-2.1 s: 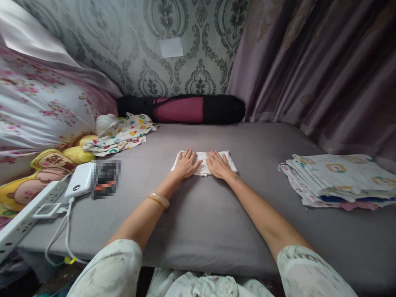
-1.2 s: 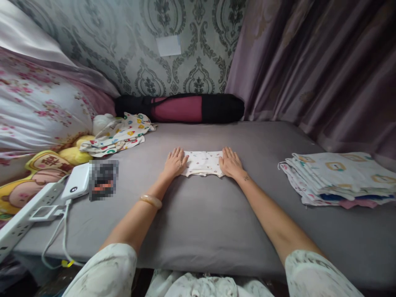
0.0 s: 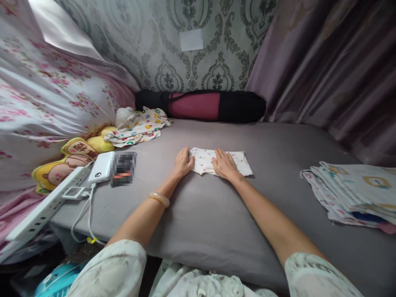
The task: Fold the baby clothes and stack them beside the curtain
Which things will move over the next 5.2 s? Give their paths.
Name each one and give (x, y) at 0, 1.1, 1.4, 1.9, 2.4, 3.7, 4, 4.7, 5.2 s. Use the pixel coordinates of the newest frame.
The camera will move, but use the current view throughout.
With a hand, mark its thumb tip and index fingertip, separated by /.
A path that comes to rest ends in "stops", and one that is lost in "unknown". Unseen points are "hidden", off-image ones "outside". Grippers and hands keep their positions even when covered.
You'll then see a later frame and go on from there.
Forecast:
white baby garment with small print: (218, 162) (218, 162) (218, 162) (218, 162) (218, 162) (218, 163) (218, 163) (227, 162) (348, 168)
left hand: (192, 157)/(190, 148) (189, 153)/(188, 147) (186, 150)/(186, 146) (201, 158)/(200, 149) (211, 159)/(210, 150) (194, 156)/(190, 158) (198, 158)/(192, 159) unknown
right hand: (213, 158)/(216, 150) (194, 156)/(198, 148) (188, 159)/(190, 149) (209, 157)/(209, 149) (218, 158)/(218, 150) (248, 159)/(248, 164) (242, 163)/(244, 165) (253, 164)/(252, 159) outside

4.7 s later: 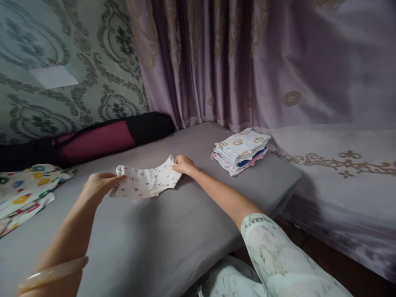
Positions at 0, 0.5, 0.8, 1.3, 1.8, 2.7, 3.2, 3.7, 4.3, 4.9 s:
white baby garment with small print: (147, 181) (217, 141) (249, 132) (251, 132) (248, 134) (209, 145) stops
baby shirt with colorful letters: (26, 191) (26, 191) (26, 191) (26, 191) (26, 191) (26, 191) (26, 191) (26, 191) (26, 191) outside
right hand: (176, 168)/(175, 165) (236, 130)/(236, 129) (264, 121)/(263, 120) (262, 121)/(260, 120) (261, 128)/(259, 127) (232, 139)/(233, 136) unknown

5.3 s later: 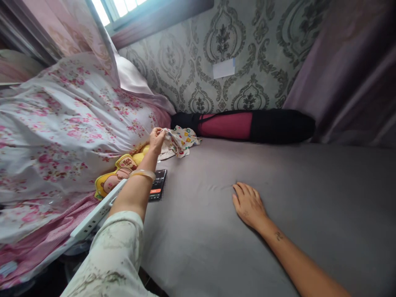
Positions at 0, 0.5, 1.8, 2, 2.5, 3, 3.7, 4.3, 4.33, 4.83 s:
baby shirt with colorful letters: (179, 141) (205, 154) (279, 208) (285, 210) (268, 217) (289, 209) (295, 201) (268, 183) (266, 181) (265, 132)
left hand: (165, 131)/(164, 131) (211, 143)/(207, 144) (260, 164)/(254, 157) (263, 174)/(259, 155) (262, 171)/(259, 158) (257, 161)/(266, 171) (270, 180)/(264, 177) (245, 158)/(240, 155) (244, 154)/(239, 151) (238, 70)/(232, 74)
right hand: (235, 195)/(233, 186) (240, 191)/(235, 187) (305, 177)/(302, 173) (319, 174)/(315, 174) (275, 184)/(269, 179) (331, 164)/(326, 164) (374, 166)/(368, 167) (351, 189)/(336, 182) (353, 185)/(339, 181) outside

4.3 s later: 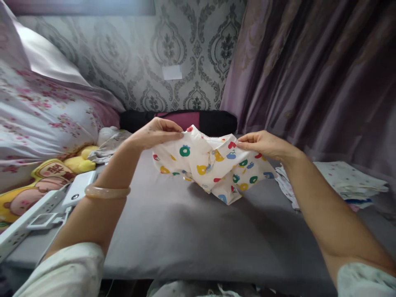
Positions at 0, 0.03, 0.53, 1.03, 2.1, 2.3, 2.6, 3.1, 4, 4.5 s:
baby shirt with colorful letters: (213, 163) (213, 162) (209, 124) (205, 130) (210, 127) (213, 129) (213, 130) (216, 130) (205, 199) (204, 199)
left hand: (185, 135)/(184, 136) (184, 132)/(183, 133) (169, 73)/(168, 76) (176, 90)/(176, 92) (182, 93)/(179, 95) unknown
right hand: (236, 145)/(235, 146) (236, 143)/(235, 144) (252, 79)/(246, 83) (240, 86)/(238, 89) (241, 87)/(245, 90) (241, 89)/(244, 94) (243, 87)/(245, 96) (249, 77)/(245, 85) (228, 131)/(227, 133) (217, 152)/(218, 154)

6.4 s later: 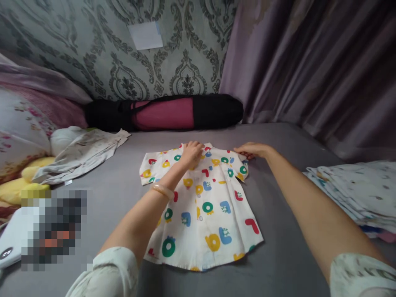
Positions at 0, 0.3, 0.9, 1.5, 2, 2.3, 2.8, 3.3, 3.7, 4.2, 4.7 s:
left hand: (200, 151)/(204, 148) (215, 159)/(217, 156) (210, 148)/(213, 147) (208, 152)/(206, 141) (147, 159)/(144, 154) (153, 160)/(153, 153) (147, 161)/(143, 157) (142, 178)/(138, 179) (144, 231)/(139, 233) (143, 237)/(134, 239) (144, 224)/(139, 220)
right hand: (230, 149)/(238, 155) (240, 157)/(243, 155) (245, 158)/(240, 145) (220, 156)/(218, 147) (197, 155)/(199, 146) (171, 159)/(176, 150) (170, 161)/(175, 151) (191, 155)/(189, 147) (249, 198)/(251, 205) (249, 218)/(252, 220) (250, 219)/(256, 221)

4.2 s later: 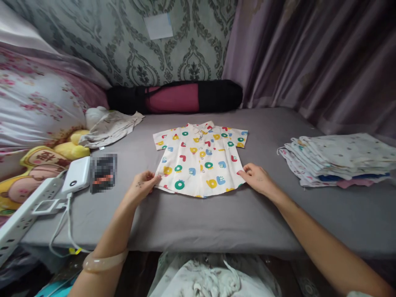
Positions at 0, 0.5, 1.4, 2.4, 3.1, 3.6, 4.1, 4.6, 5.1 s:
left hand: (164, 176)/(156, 180) (164, 168)/(158, 171) (167, 152)/(171, 148) (200, 190)/(197, 174) (221, 180)/(216, 167) (222, 180)/(217, 167) (222, 179)/(217, 166) (219, 177)/(215, 166) (196, 164)/(187, 155)
right hand: (240, 171)/(242, 174) (241, 174)/(246, 176) (214, 150)/(218, 141) (217, 198)/(212, 181) (210, 144)/(213, 138) (213, 132)/(213, 128) (201, 129)/(208, 126) (200, 129)/(209, 125) (184, 135)/(186, 127)

